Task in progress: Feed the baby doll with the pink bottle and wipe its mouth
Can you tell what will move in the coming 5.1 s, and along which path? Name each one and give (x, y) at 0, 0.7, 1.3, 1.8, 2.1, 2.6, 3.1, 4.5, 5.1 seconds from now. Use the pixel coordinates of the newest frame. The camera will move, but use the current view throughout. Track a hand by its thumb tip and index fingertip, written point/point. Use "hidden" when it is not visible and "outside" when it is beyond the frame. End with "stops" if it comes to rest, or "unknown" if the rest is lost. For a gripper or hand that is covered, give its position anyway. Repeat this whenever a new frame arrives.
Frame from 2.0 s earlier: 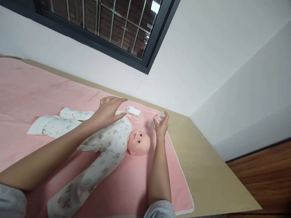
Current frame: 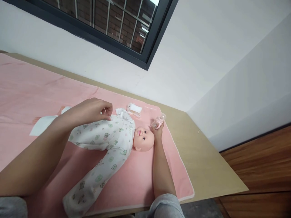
left hand: (108, 117)/(106, 118) (105, 116)/(106, 119) (106, 115)/(105, 118) (96, 117)/(102, 119) (95, 120)/(100, 123) (90, 125)/(98, 130) (91, 124)/(99, 126) unknown

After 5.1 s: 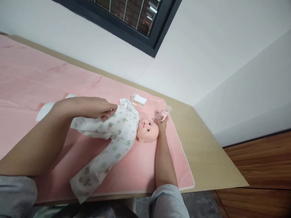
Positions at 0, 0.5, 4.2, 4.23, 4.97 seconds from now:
pink baby bottle: (162, 115) (162, 115) (161, 117) (161, 117) (131, 106)
clear bottle cap: (168, 110) (169, 110) (169, 113) (169, 113) (149, 103)
right hand: (156, 117)/(166, 112) (156, 117)/(166, 113) (164, 112)/(170, 107) (164, 112)/(170, 107) (138, 107)/(148, 93)

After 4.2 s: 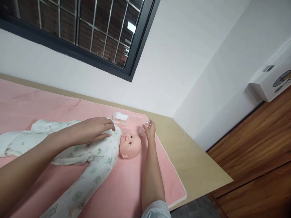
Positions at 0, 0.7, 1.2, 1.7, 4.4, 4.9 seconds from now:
pink baby bottle: (143, 130) (108, 119) (102, 121) (96, 114) stops
clear bottle cap: (148, 124) (121, 112) (113, 118) (146, 116) (142, 130) (142, 130)
left hand: (111, 133)/(113, 132) (111, 125)/(115, 110) (102, 126)/(106, 121) (96, 120)/(99, 110) (139, 130)/(137, 140) (138, 124)/(137, 136)
right hand: (144, 123)/(149, 119) (113, 116)/(122, 106) (107, 119)/(114, 109) (142, 116)/(147, 110) unknown

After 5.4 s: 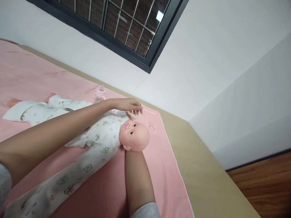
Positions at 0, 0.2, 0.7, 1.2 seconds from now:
left hand: (144, 110)/(141, 115) (134, 105)/(132, 109) (101, 99)/(96, 89) (109, 95)/(106, 91)
right hand: (127, 140)/(127, 131) (133, 149)/(134, 145) (121, 136)/(124, 126) (122, 137)/(121, 126)

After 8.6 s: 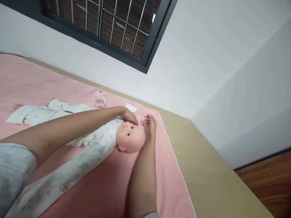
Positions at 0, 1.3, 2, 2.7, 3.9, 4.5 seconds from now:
baby doll in white pajamas: (91, 134) (87, 125) stops
white wipe: (131, 108) (131, 108) (133, 105) (124, 107) (126, 109) (119, 112)
left hand: (138, 127)/(133, 129) (118, 110)/(124, 110) (116, 104)/(122, 105) (127, 105)/(132, 95) (124, 109)/(126, 110) (122, 108)/(122, 111)
right hand: (149, 115)/(147, 115) (138, 116)/(137, 114) (142, 109)/(141, 106) (124, 103)/(128, 93) (130, 97)/(132, 97) (129, 103)/(131, 98)

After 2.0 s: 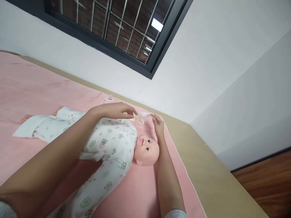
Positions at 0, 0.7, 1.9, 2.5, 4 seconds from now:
white wipe: (143, 114) (142, 121) (146, 124) (141, 128) (133, 140)
left hand: (133, 117)/(136, 116) (146, 119)/(149, 107) (148, 125)/(146, 124) (146, 126)/(143, 126) (138, 135)/(133, 132)
right hand: (153, 118)/(151, 115) (146, 118)/(148, 108) (152, 113)/(151, 110) (149, 118)/(148, 110) (145, 127)/(145, 125)

